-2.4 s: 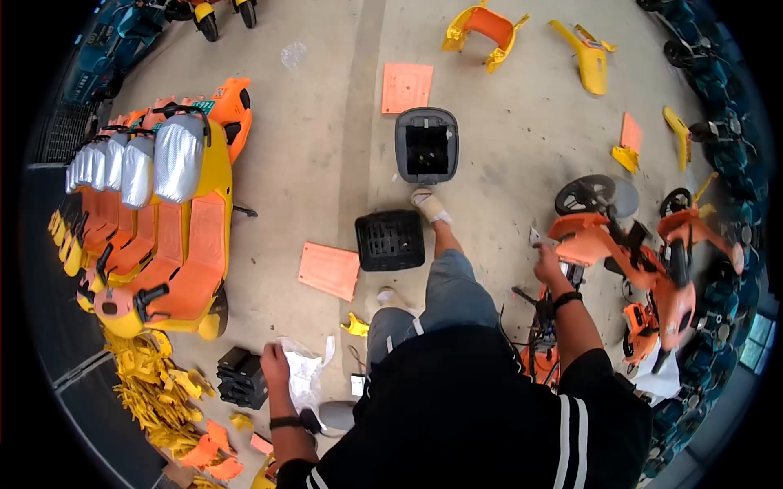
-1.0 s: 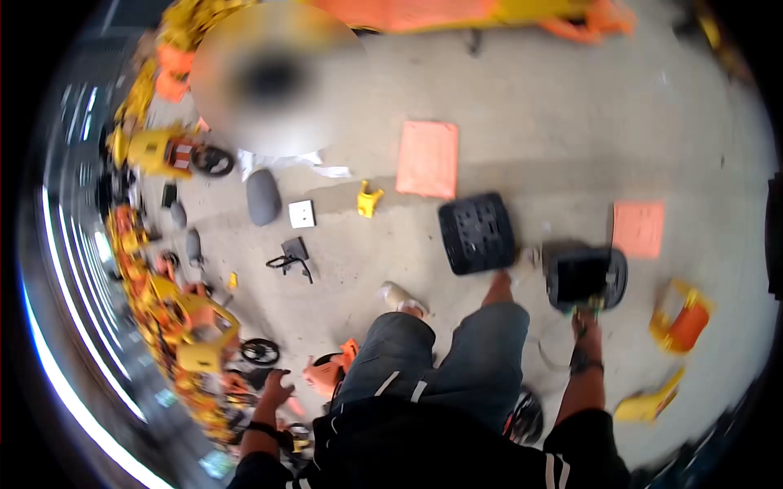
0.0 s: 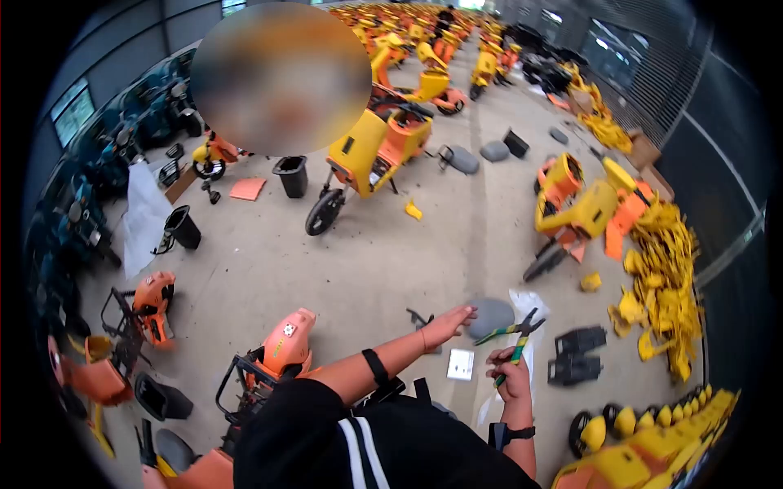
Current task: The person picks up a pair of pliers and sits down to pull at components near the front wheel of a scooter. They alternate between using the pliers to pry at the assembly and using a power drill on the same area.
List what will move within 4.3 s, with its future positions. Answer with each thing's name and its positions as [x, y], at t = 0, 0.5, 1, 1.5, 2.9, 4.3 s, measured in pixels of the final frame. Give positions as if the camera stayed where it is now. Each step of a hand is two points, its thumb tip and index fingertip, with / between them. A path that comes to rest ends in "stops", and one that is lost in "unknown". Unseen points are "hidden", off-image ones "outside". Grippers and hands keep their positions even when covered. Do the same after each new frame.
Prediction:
pliers with green and yellow handles: [519, 335] [437, 212] [354, 140] [281, 108] [242, 116] [184, 156]
left hand: [467, 307]/[475, 310] [418, 221]/[413, 209] [303, 191]/[300, 182] [257, 168]/[250, 161] [181, 173]/[181, 179] [187, 164]/[188, 167]
right hand: [498, 369]/[504, 357] [442, 241]/[438, 223] [355, 158]/[357, 149] [284, 120]/[270, 122] [245, 122]/[249, 122] [191, 154]/[191, 158]

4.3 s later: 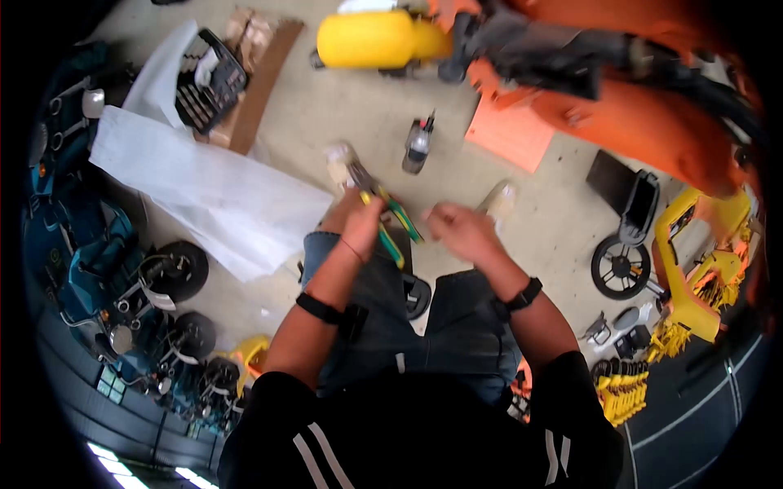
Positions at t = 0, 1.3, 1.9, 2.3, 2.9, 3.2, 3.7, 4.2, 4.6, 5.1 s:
pliers with green and yellow handles: [382, 214] [423, 182] [429, 170] [434, 184] [414, 168] [410, 191] [383, 156] [390, 182] [398, 203] [410, 223]
left hand: [382, 194]/[390, 200] [426, 191]/[415, 186] [441, 173]/[435, 161] [443, 184]/[443, 177] [423, 148]/[424, 152] [418, 177]/[422, 175] [389, 138]/[393, 142] [397, 168]/[400, 166] [395, 191]/[399, 185] [408, 212]/[406, 198]
right hand: [430, 216]/[434, 225] [458, 215]/[465, 218] [460, 214]/[474, 181] [421, 212]/[441, 176] [549, 250]/[571, 228] [509, 289]/[523, 278] [525, 308]/[534, 294] [545, 307]/[551, 287] [507, 291]/[520, 267] [417, 252]/[421, 201]

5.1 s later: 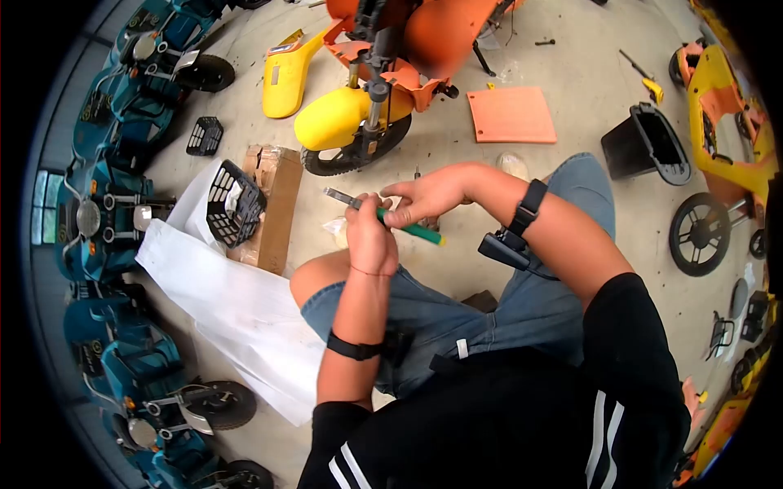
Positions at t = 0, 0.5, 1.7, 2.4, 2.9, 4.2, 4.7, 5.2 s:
pliers with green and yellow handles: [382, 214] [442, 140] [413, 144] [418, 138] [420, 134] [418, 140] [420, 157] [400, 159]
left hand: [370, 196]/[373, 194] [369, 150]/[358, 145] [402, 172]/[396, 167] [408, 177]/[401, 171] [406, 180]/[401, 173] [416, 172]/[410, 165] [410, 171]/[402, 165] [400, 172]/[391, 166]
right hand: [385, 222]/[395, 200] [450, 148]/[453, 150] [422, 155]/[416, 137] [430, 153]/[424, 139] [441, 144]/[425, 126] [430, 150]/[431, 140] [420, 168]/[419, 170] [401, 166]/[395, 166]

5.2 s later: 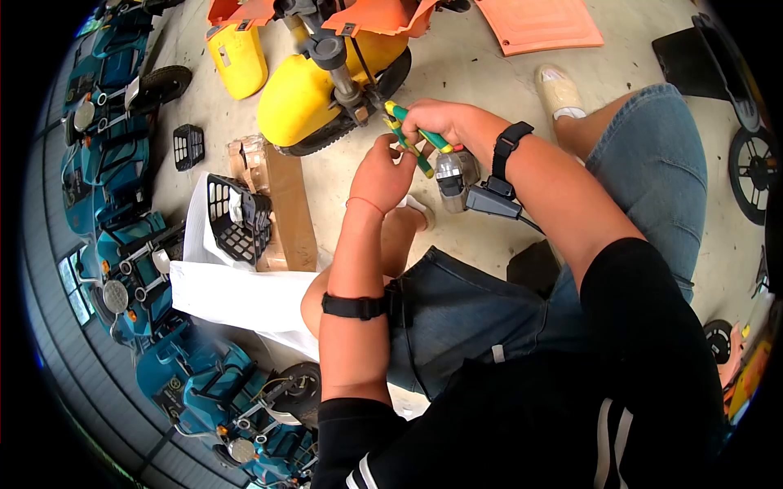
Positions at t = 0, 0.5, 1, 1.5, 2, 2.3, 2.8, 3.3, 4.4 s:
pliers with green and yellow handles: [405, 128] [395, 127] [393, 131] [385, 129] [383, 127] [385, 119] [369, 129] [361, 130] [381, 112]
left hand: [411, 151]/[395, 140] [410, 158]/[390, 154] [395, 168]/[386, 155] [384, 164]/[378, 153] [373, 164]/[363, 152] [378, 160]/[374, 142] [351, 167]/[346, 138] [337, 168]/[335, 138] [371, 143]/[362, 139]
right hand: [410, 139]/[401, 138] [405, 144]/[385, 133] [398, 149]/[388, 148] [392, 146]/[383, 141] [402, 142]/[373, 129] [411, 133]/[373, 127] [390, 149]/[362, 128] [374, 154]/[358, 129] [411, 125]/[380, 114]

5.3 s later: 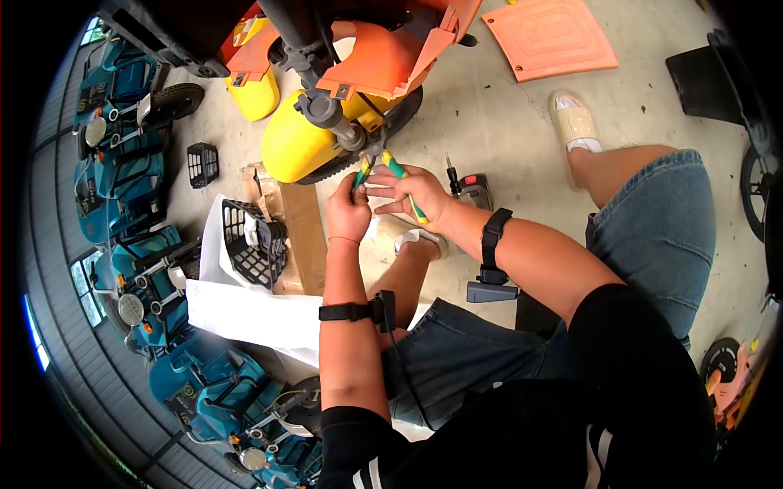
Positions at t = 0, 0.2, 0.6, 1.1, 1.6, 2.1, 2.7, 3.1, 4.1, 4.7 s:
left hand: [360, 186]/[358, 176] [356, 186]/[353, 177] [353, 184]/[350, 184] [352, 183]/[347, 189] [352, 181]/[349, 185] [360, 184]/[357, 192] [351, 181]/[349, 180] [352, 179]/[350, 181] [356, 184]/[351, 178] [355, 179]/[352, 174]
right hand: [397, 191]/[375, 172] [391, 193]/[382, 184] [382, 198]/[379, 193] [372, 198]/[373, 196] [368, 196]/[369, 194] [373, 200]/[377, 195] [372, 198]/[375, 192] [364, 198]/[366, 193] [394, 188]/[372, 168] [389, 189]/[366, 165]

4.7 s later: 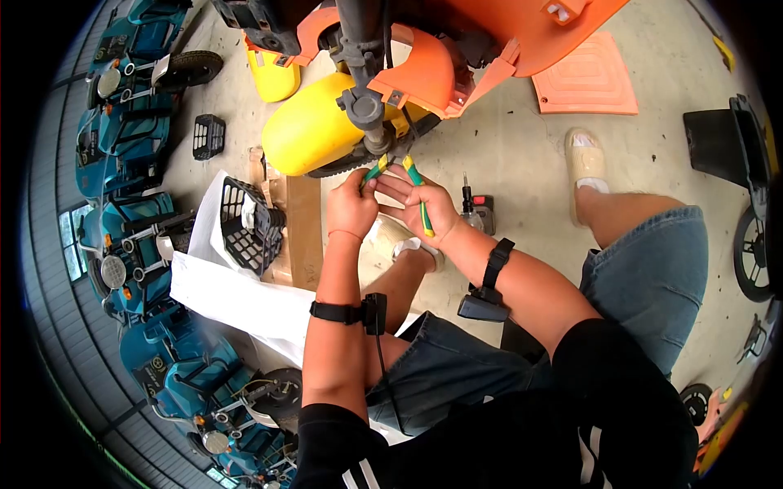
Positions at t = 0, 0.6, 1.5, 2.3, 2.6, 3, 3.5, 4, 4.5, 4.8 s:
pliers with green and yellow handles: [396, 169] [398, 174] [410, 175] [419, 177] [422, 178] [431, 168] [436, 173] [444, 180] [445, 154] [446, 150]
left hand: [374, 182]/[371, 176] [366, 179]/[354, 182] [407, 186]/[379, 181] [345, 107]/[351, 100] [349, 103]/[354, 98] [345, 108]/[360, 98] [335, 132]/[340, 120] [434, 146]/[451, 154] [446, 139]/[455, 142] [450, 136]/[460, 139]
right hand: [409, 199]/[387, 170] [401, 181]/[374, 179] [413, 193]/[391, 196] [409, 196]/[392, 196] [416, 196]/[409, 203] [434, 184]/[424, 188] [440, 191]/[429, 195] [433, 176]/[432, 190] [465, 199]/[486, 155] [478, 192]/[489, 161]

